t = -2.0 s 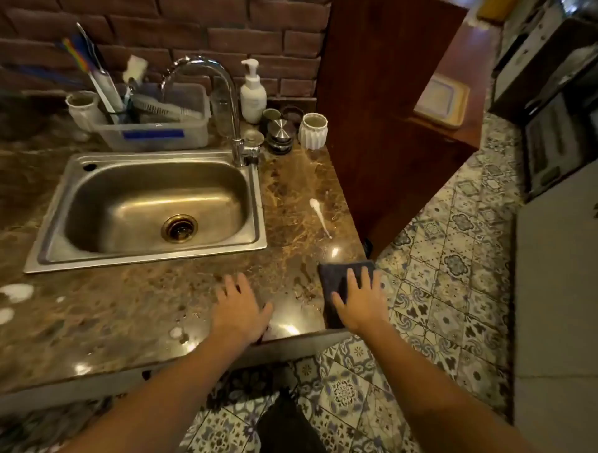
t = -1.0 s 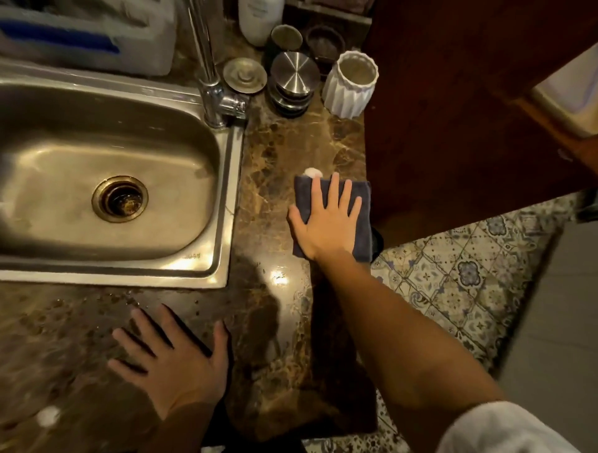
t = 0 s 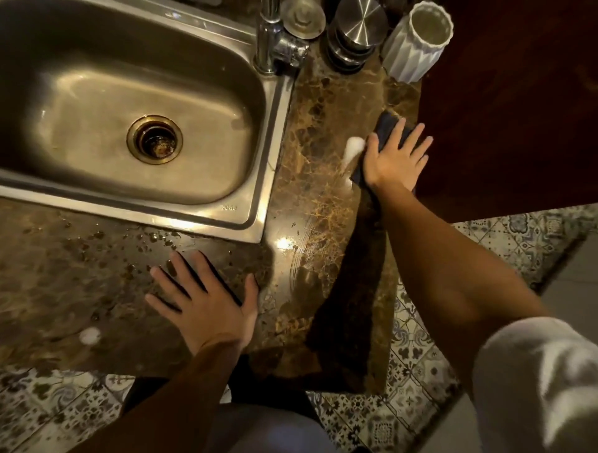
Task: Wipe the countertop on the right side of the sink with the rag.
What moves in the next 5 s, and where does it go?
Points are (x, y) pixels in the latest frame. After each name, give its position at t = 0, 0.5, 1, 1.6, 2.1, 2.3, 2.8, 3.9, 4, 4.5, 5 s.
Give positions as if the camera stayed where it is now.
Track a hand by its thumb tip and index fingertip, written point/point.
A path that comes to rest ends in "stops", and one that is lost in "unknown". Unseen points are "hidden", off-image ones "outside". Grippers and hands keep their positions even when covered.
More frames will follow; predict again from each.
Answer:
dark blue rag: (383, 149) (353, 154) (385, 196) (333, 255) (367, 165) (300, 220) (316, 246) (286, 166) (280, 181) (269, 220) (262, 192)
right hand: (373, 136)/(402, 124) (326, 139)/(329, 117) (366, 196)/(372, 167) (300, 268)/(305, 231) (335, 150)/(362, 130) (263, 219)/(276, 185) (287, 236)/(304, 205) (242, 167)/(257, 131) (237, 182)/(253, 147) (223, 226)/(235, 188) (181, 191)/(204, 194)

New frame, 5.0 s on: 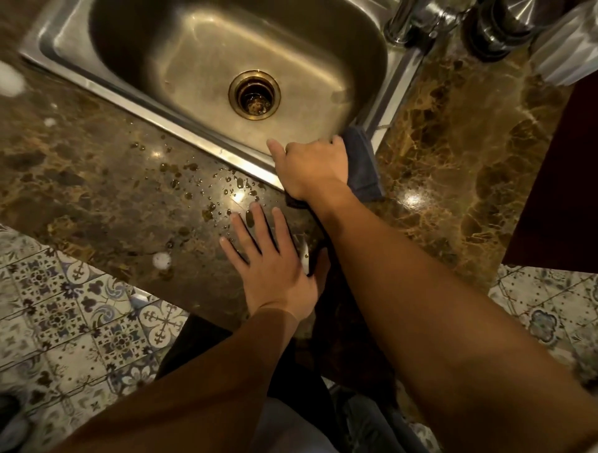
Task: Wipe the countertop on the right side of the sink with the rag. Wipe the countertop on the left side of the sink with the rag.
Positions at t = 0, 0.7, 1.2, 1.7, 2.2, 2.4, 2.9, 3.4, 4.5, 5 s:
dark blue rag: (353, 168) (341, 200) (340, 210) (236, 155) (240, 163) (298, 224) (249, 282) (255, 279) (171, 245) (244, 311)
left hand: (318, 248)/(273, 213) (303, 269)/(281, 230) (194, 229)/(183, 184) (124, 194)/(123, 142) (120, 186)/(121, 137) (120, 188)/(123, 138) (122, 184)/(123, 132) (122, 187)/(121, 137) (85, 187)/(103, 146) (64, 193)/(71, 132)
right hand: (276, 144)/(291, 156) (291, 204)/(300, 172) (287, 213)/(296, 176) (159, 121)/(195, 106) (177, 138)/(208, 112) (254, 196)/(294, 176) (221, 236)/(265, 227) (208, 274)/(222, 242) (115, 262)/(128, 227) (217, 260)/(264, 267)

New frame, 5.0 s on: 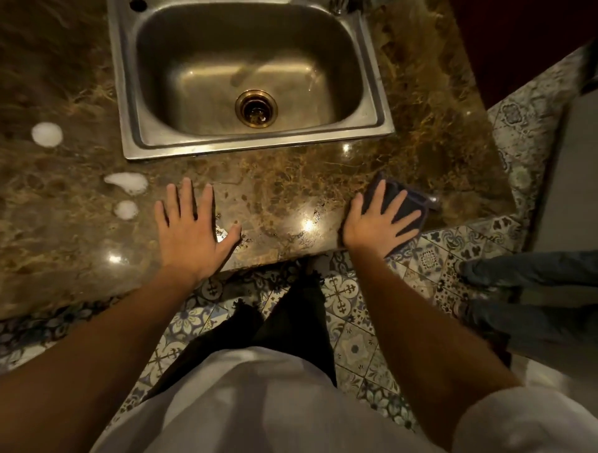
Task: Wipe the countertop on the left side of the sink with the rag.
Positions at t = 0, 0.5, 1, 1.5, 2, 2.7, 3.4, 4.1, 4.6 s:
dark blue rag: (392, 213) (318, 206) (422, 189) (369, 210) (157, 227) (244, 210) (214, 190) (197, 147) (215, 138)
left hand: (237, 223)/(205, 186) (226, 216)/(203, 186) (240, 217)/(213, 189) (214, 245)/(211, 213) (15, 267)/(30, 237) (23, 197)/outside (19, 194)/outside (25, 201)/outside (16, 194)/outside
right hand: (355, 196)/(379, 185) (302, 236)/(283, 214) (395, 179)/(404, 160) (345, 189)/(365, 182) (125, 217)/(143, 187) (213, 195)/(238, 168) (193, 193)/(213, 165) (148, 121)/(185, 118) (173, 121)/(192, 115)

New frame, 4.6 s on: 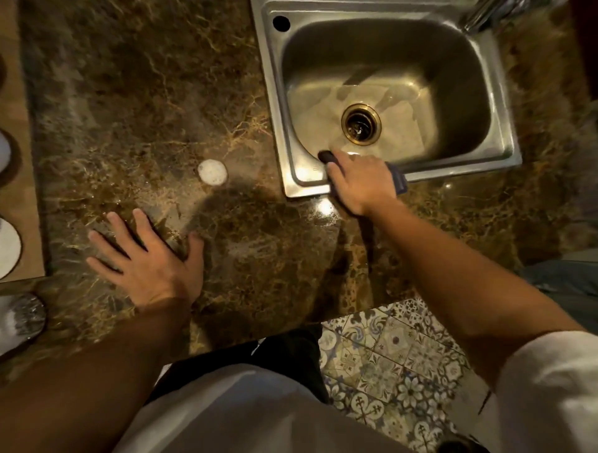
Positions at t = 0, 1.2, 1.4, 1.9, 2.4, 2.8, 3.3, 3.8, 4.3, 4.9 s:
dark blue rag: (369, 176) (238, 169) (198, 137) (189, 55) (223, 127) (177, 124) (203, 281) (237, 209) (197, 151) (197, 142)
left hand: (191, 235)/(134, 214) (197, 237)/(141, 219) (205, 234)/(150, 215) (196, 232)/(142, 214) (199, 230)/(143, 213) (197, 245)/(154, 228) (112, 301)/(99, 292) (159, 263)/(109, 268) (162, 264)/(116, 268) (146, 174)/(118, 174)
right hand: (334, 160)/(337, 148) (238, 180)/(253, 142) (190, 153)/(171, 123) (160, 77)/(161, 42) (212, 159)/(198, 122) (137, 144)/(146, 104) (203, 327)/(174, 304) (241, 251)/(212, 223) (176, 188)/(162, 151) (194, 180)/(168, 148)

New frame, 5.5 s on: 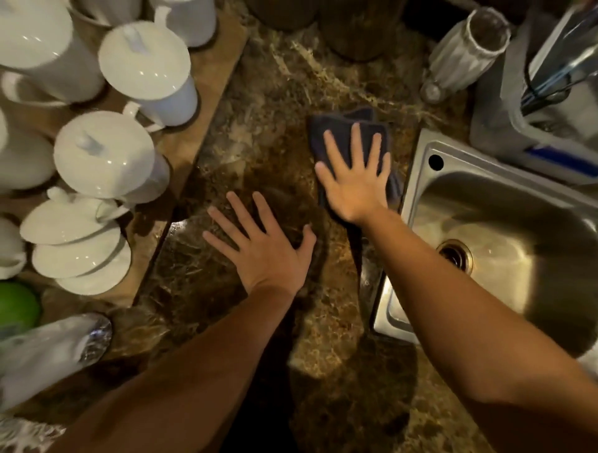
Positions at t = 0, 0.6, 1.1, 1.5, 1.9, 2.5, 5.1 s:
dark blue rag: (353, 159) (298, 98) (412, 125) (403, 183) (392, 272) (404, 304) hidden
left hand: (307, 226)/(253, 197) (295, 225)/(240, 196) (300, 218)/(245, 188) (297, 216)/(242, 188) (299, 218)/(246, 190) (348, 260)/(343, 223) (451, 184)/(445, 135)
right hand: (320, 164)/(331, 132) (272, 112)/(270, 83) (386, 124)/(407, 102) (378, 195)/(403, 178) (372, 285)/(397, 258) (385, 303)/(404, 275) unknown

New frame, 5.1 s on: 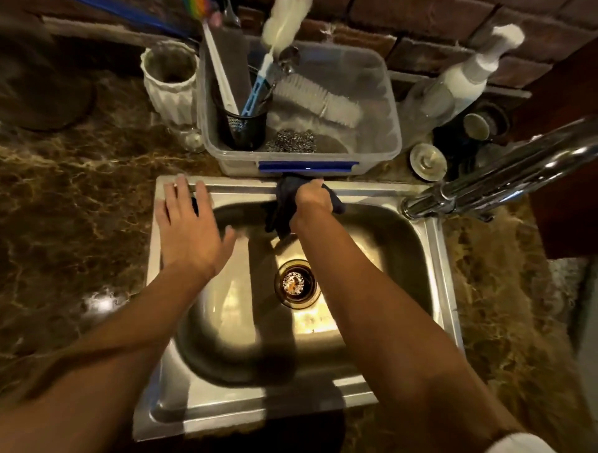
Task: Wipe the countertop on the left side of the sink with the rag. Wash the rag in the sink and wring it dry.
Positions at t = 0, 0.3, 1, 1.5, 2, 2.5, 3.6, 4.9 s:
dark blue rag: hidden (340, 204) (318, 199) (369, 204) (380, 238) (369, 288) (392, 295) (386, 266)
chrome faucet handle: (463, 217) (463, 217) (463, 217) (463, 217) (463, 217) (479, 217) (521, 240) (521, 240)
left hand: (231, 227)/(197, 183) (240, 230)/(202, 184) (249, 237)/(204, 186) (251, 237)/(208, 184) (295, 255)/(268, 212) (378, 239)/(394, 261) (400, 293)/(406, 258) (341, 299)/(355, 298)

